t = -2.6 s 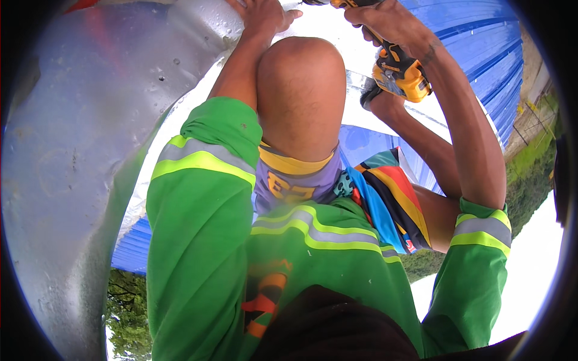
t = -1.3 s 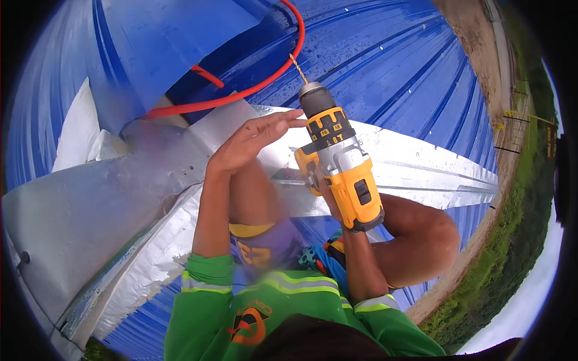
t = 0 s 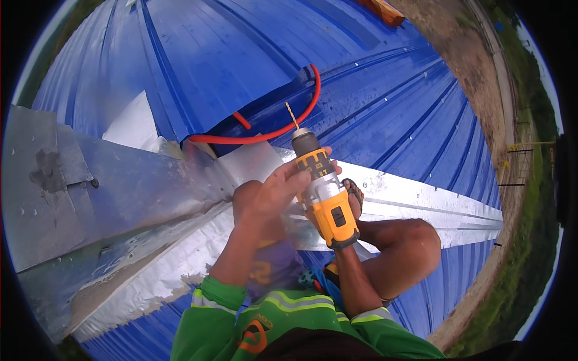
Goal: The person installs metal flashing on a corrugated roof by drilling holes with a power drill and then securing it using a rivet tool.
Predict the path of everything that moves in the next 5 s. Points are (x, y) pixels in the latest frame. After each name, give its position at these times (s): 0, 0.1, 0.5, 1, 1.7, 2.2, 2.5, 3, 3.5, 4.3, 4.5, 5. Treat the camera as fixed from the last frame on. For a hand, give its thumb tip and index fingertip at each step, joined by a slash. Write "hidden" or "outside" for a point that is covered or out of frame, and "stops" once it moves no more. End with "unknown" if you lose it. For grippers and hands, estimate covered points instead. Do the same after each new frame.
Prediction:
yellow and black cordless drill: (325, 194) (327, 193) (327, 193) (336, 185) (313, 181) (309, 179) (309, 180) (307, 172) (314, 178) (311, 176) stops
left hand: (309, 173)/(327, 152) (309, 171)/(328, 151) (310, 169)/(332, 153) (310, 152)/(318, 151) (280, 173)/(256, 151) stops
right hand: (310, 198)/(315, 187) (311, 198)/(317, 187) (313, 201)/(318, 189) (319, 199)/(325, 187) (300, 186)/(305, 183) (301, 186)/(306, 184) (302, 188)/(308, 187) (282, 167)/(287, 165) (285, 165)/(292, 164) (290, 166)/(295, 164) stops

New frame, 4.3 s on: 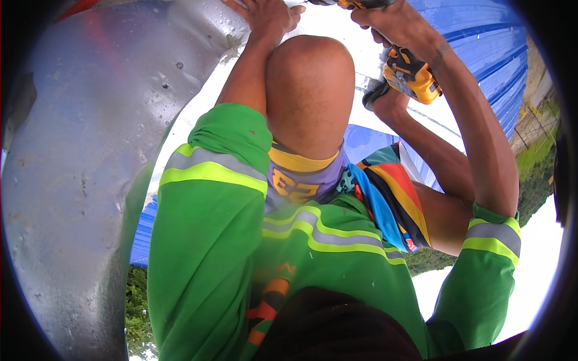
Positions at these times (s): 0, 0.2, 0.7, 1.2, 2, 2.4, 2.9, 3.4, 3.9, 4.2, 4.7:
yellow and black cordless drill: (393, 43) (392, 43) (392, 39) (394, 42) (390, 31) (398, 47) (375, 17) (383, 17) (377, 12) (363, 6) (376, 9)
right hand: (356, 14)/(360, 9) (354, 15)/(356, 10) (356, 19)/(360, 10) (360, 22)/(362, 7) (361, 26)/(361, 7) (361, 19)/(364, 8) (362, 35)/(366, 23) (357, 20)/(356, 7) (357, 25)/(364, 18) (353, 25)/(358, 13) (361, 23)/(367, 19)

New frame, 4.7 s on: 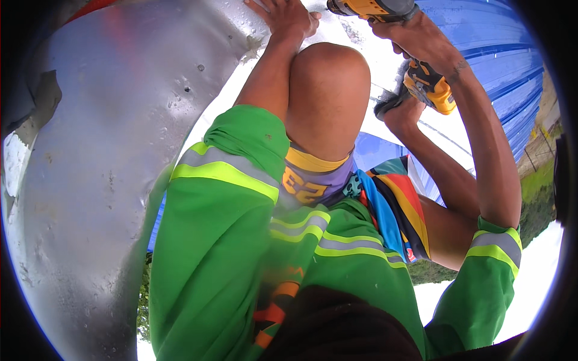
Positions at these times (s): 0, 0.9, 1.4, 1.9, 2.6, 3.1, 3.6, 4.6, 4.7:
yellow and black cordless drill: (396, 20) (377, 21) (396, 23) (386, 20) (413, 51) (372, 9) (373, 5) (382, 16) (384, 18)
right hand: (381, 33)/(387, 29) (366, 41)/(378, 37) (375, 32)/(374, 19) (372, 35)/(381, 35) (375, 20)/(375, 12) (363, 33)/(372, 30) (359, 24)/(375, 30) (367, 34)/(376, 34) (370, 33)/(379, 33)

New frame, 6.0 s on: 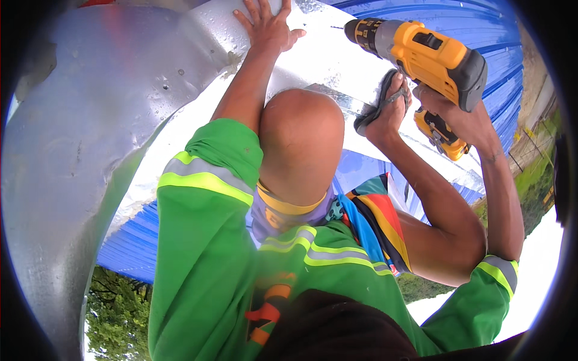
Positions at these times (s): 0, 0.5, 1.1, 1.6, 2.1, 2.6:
yellow and black cordless drill: (429, 68) (475, 89) (404, 12) outside outside outside
silver rivet tool with black handles: hidden hidden hidden (201, 189) (204, 185) (205, 173)
left hand: (298, 34)/outside (279, 43)/(280, 3) (270, 52)/(280, 7) (272, 45)/(273, 8) (208, 170)/(203, 163) (226, 171)/(212, 177)
right hand: (421, 98)/(418, 81) (468, 110)/(454, 78) (410, 25)/outside outside outside outside

